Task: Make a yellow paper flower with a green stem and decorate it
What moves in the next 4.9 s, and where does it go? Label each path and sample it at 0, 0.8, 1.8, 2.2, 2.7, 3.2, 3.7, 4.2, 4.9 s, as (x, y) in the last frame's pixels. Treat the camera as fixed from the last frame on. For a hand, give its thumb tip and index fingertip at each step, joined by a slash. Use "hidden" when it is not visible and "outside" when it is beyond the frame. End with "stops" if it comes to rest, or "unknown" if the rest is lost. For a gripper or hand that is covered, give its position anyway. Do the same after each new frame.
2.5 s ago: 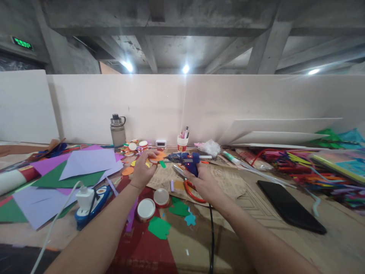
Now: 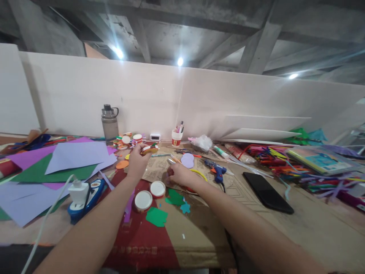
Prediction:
yellow and orange paper flower disc with green strips: (149, 151) (157, 155) (165, 157) (167, 157) (167, 160) stops
small lilac paper strip: (169, 175) (173, 166) (176, 153) (176, 154) hidden hidden hidden hidden hidden
left hand: (152, 152)/(149, 147) (159, 156)/(156, 152) (165, 160)/(163, 156) (164, 162)/(163, 158) (163, 164)/(165, 159) (164, 164)/(165, 160) (163, 165)/(165, 160) (163, 165)/(165, 160) (166, 161)/(164, 158)
right hand: (170, 180)/(169, 177) (173, 169)/(175, 170) (180, 150)/(182, 151) (178, 154)/(179, 155) (177, 157)/(176, 158) (177, 157)/(176, 158) (175, 159)/(174, 160) stops

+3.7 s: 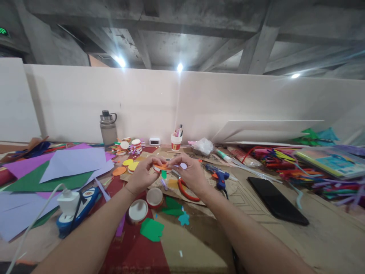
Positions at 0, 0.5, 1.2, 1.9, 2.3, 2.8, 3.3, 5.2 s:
blue hot glue gun: (220, 176) (220, 176) (220, 176) (220, 176) (220, 176) (220, 176) (220, 176) (210, 170)
yellow and orange paper flower disc with green strips: (162, 166) (162, 166) (161, 166) (163, 167) (163, 167) (163, 168) (163, 167) (154, 158)
left hand: (160, 171)/(161, 167) (160, 171)/(161, 167) (162, 167)/(161, 164) (164, 168)/(162, 162) (165, 168)/(163, 163) (165, 168)/(163, 163) (165, 168)/(162, 164) (149, 164)/(154, 160)
right hand: (171, 165)/(170, 166) (171, 165)/(170, 166) (169, 165)/(167, 164) (170, 162)/(168, 162) (169, 163)/(168, 166) (168, 165)/(167, 166) (169, 167)/(168, 157) (209, 174)/(218, 173)

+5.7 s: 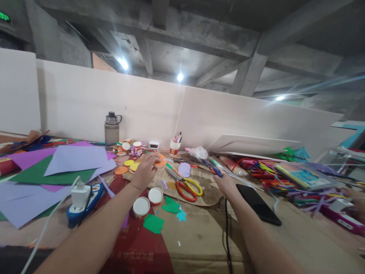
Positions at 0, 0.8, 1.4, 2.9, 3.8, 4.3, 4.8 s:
blue hot glue gun: (214, 169) (196, 167) (194, 168) (193, 169) (215, 165) (214, 173) (214, 181)
left hand: (153, 166)/(161, 163) (159, 167)/(164, 165) (159, 167)/(165, 166) (158, 168)/(165, 166) (156, 164)/(159, 159) (155, 164)/(158, 159) (153, 160)/(154, 156)
right hand: (215, 175)/(212, 175) (195, 178)/(194, 165) (193, 179)/(192, 167) (192, 180)/(192, 166) (209, 171)/(209, 172) unknown

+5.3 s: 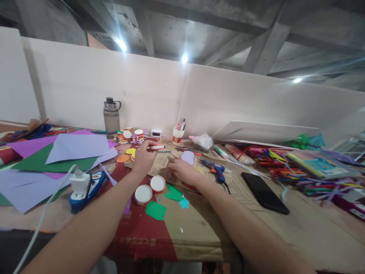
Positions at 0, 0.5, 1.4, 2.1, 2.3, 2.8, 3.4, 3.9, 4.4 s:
yellow and orange paper flower disc with green strips: (157, 147) (159, 148) (169, 154) (170, 156) (169, 155) (168, 155) (171, 159) stops
small lilac paper strip: (174, 164) (177, 160) (179, 153) hidden hidden hidden (185, 158) stops
left hand: (155, 150)/(156, 146) (159, 151)/(159, 148) (165, 157)/(168, 153) (165, 158)/(169, 155) (164, 158)/(169, 154) (168, 157)/(168, 154) (172, 159)/(171, 155) stops
right hand: (174, 171)/(170, 174) (179, 156)/(181, 155) (179, 151)/(178, 151) (176, 155)/(175, 155) (176, 155)/(174, 155) (174, 157)/(171, 148) (189, 140)/(176, 153) (188, 141)/(178, 153) (187, 141)/(179, 154)

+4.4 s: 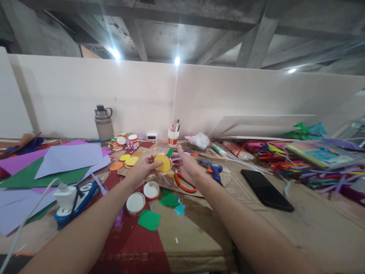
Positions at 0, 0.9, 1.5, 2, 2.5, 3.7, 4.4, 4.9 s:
left hand: (163, 162)/(163, 159) (164, 162)/(162, 159) (160, 159)/(159, 156) (161, 156)/(157, 154) (159, 155)/(158, 155) (162, 158)/(161, 157) (156, 152)/(157, 153) (156, 152)/(154, 151)
right hand: (177, 143)/(171, 158) (177, 144)/(169, 158) (177, 144)/(168, 155) (164, 163)/(163, 162) stops

